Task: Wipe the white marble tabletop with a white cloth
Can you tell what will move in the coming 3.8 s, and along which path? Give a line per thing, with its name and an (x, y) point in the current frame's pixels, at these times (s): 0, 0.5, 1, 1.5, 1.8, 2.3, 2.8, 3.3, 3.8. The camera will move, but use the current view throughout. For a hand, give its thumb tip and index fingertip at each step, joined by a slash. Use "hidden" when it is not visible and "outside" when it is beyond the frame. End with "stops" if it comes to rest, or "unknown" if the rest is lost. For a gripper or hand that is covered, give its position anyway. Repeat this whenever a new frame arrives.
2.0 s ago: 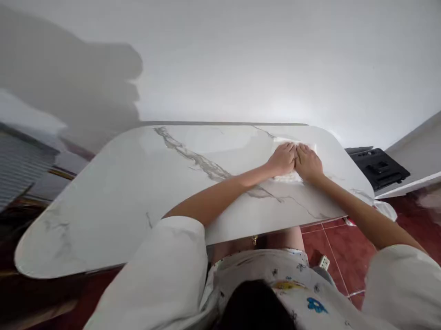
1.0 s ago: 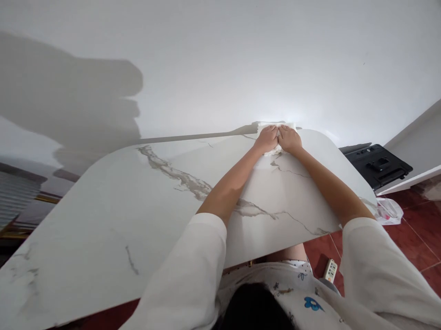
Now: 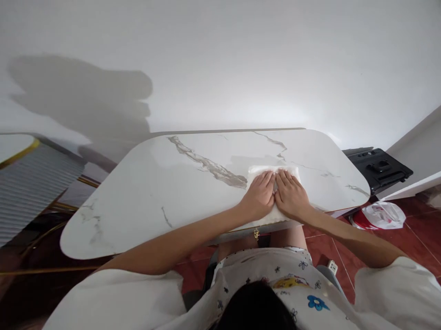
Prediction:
white cloth: (274, 192) (263, 152) (258, 135) (261, 141) (265, 156) (263, 201) (235, 170) (238, 141) (239, 137)
left hand: (272, 192)/(278, 175) (260, 145)/(265, 145) (257, 128)/(261, 133) (260, 136)/(264, 136) (264, 153)/(267, 146) (260, 199)/(264, 181) (232, 166)/(239, 156) (234, 138)/(241, 133) (236, 135)/(243, 133)
right hand: (277, 191)/(272, 173) (263, 147)/(262, 141) (261, 130)/(259, 130) (263, 138)/(261, 132) (267, 154)/(266, 145) (265, 198)/(264, 180) (237, 167)/(237, 155) (239, 138)/(239, 133) (239, 135)/(240, 130)

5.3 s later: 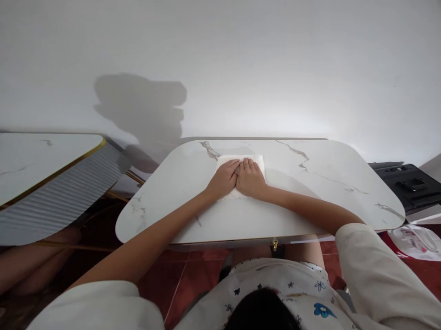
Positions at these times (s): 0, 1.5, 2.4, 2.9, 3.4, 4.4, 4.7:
white cloth: (240, 175) (247, 158) (223, 192) (233, 158) (237, 143) (221, 190) (198, 200)
left hand: (235, 172)/(246, 162) (245, 157)/(253, 150) (217, 190)/(228, 175) (228, 155)/(236, 147) (234, 139)/(240, 139) (215, 189)/(223, 175) (191, 198)/(200, 182)
right hand: (239, 174)/(241, 161) (249, 156)/(250, 147) (221, 191)/(224, 174) (230, 155)/(233, 146) (235, 139)/(237, 137) (219, 189)/(221, 173) (194, 199)/(198, 180)

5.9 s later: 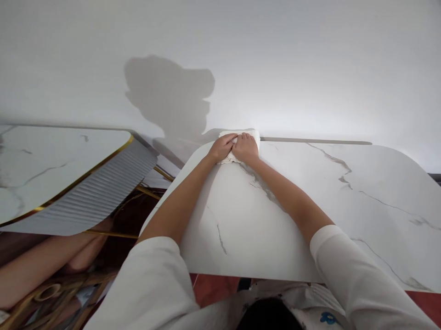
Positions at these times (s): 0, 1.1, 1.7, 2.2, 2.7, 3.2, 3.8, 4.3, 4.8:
white cloth: (238, 146) (189, 218) (182, 182) (210, 148) (218, 146) (188, 186) (198, 229) (231, 176) (236, 147)
left hand: (233, 143)/(240, 136) (180, 217)/(193, 195) unknown
right hand: (236, 142)/(239, 138) (182, 218)/(188, 194) (176, 179)/(180, 168) (208, 145)/(208, 142) (214, 143)/(216, 137) (182, 185)/(187, 168) (195, 231)/(196, 205) (229, 176)/(228, 163) (236, 145)/(236, 137)

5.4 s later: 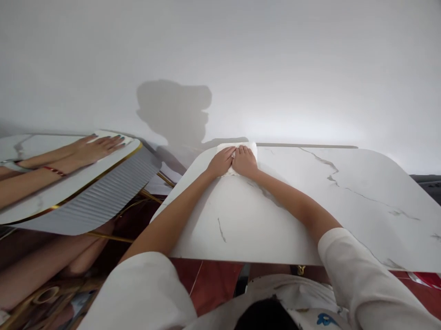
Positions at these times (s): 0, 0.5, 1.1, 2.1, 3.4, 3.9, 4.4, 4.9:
white cloth: (236, 159) (221, 202) (247, 211) (258, 150) (254, 219) (272, 196) (271, 161) (272, 150)
left hand: (232, 157)/(238, 149) (216, 203)/(223, 186) (245, 212)/(248, 193) (256, 148)/(261, 146) (252, 219)/(256, 198) (271, 196)/(273, 181) (272, 160)/(274, 154) (272, 148)/(276, 147)
right hand: (234, 157)/(237, 147) (220, 203)/(221, 186) (250, 213)/(247, 193) (259, 147)/(258, 144) (258, 220)/(251, 200) (277, 195)/(270, 181) (275, 159)/(271, 152) (277, 146)/(273, 144)

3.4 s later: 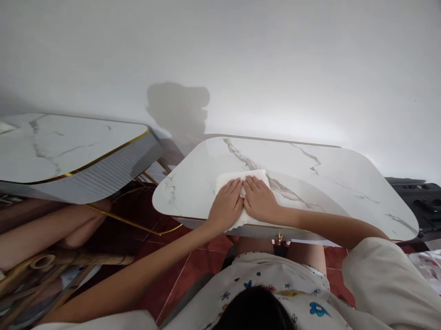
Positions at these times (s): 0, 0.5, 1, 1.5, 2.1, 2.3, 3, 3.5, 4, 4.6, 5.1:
white cloth: (243, 196) (261, 180) (264, 153) (266, 144) (264, 164) (263, 178) (281, 174) (284, 150) (282, 146) (276, 173) (293, 207)
left hand: (241, 195)/(247, 180) (259, 179)/(263, 169) (264, 152)/(267, 148) (266, 143)/(270, 142) (262, 164)/(267, 156) (261, 178)/(265, 167) (281, 173)/(284, 163) (282, 147)/(286, 143) (281, 144)/(286, 143) (275, 171)/(279, 162) (292, 206)/(297, 189)
right hand: (246, 196)/(242, 180) (264, 178)/(260, 168) (267, 152)/(264, 146) (270, 141)/(267, 140) (266, 163)/(266, 154) (266, 178)/(264, 166) (286, 172)/(281, 163) (287, 148)/(284, 143) (286, 143)/(284, 140) (278, 171)/(278, 160) (297, 206)/(294, 187)

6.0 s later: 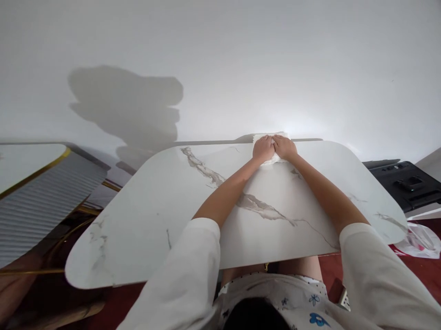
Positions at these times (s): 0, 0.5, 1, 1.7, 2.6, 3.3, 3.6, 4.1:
white cloth: (271, 148) (272, 149) (273, 189) (311, 196) (290, 147) (299, 183) (317, 215) (323, 177)
left hand: (271, 143)/(273, 141) (271, 145)/(274, 141) (272, 189)/(273, 172) (313, 191)/(311, 176) (291, 143)/(293, 141) (297, 183)/(299, 168) (320, 212)/(317, 192) (325, 173)/(326, 164)
right hand: (275, 142)/(272, 139) (275, 144)/(272, 140) (278, 185)/(273, 172) (318, 189)/(310, 176) (294, 141)/(289, 138) (303, 180)/(298, 168) (323, 210)/(316, 192) (330, 173)/(323, 163)

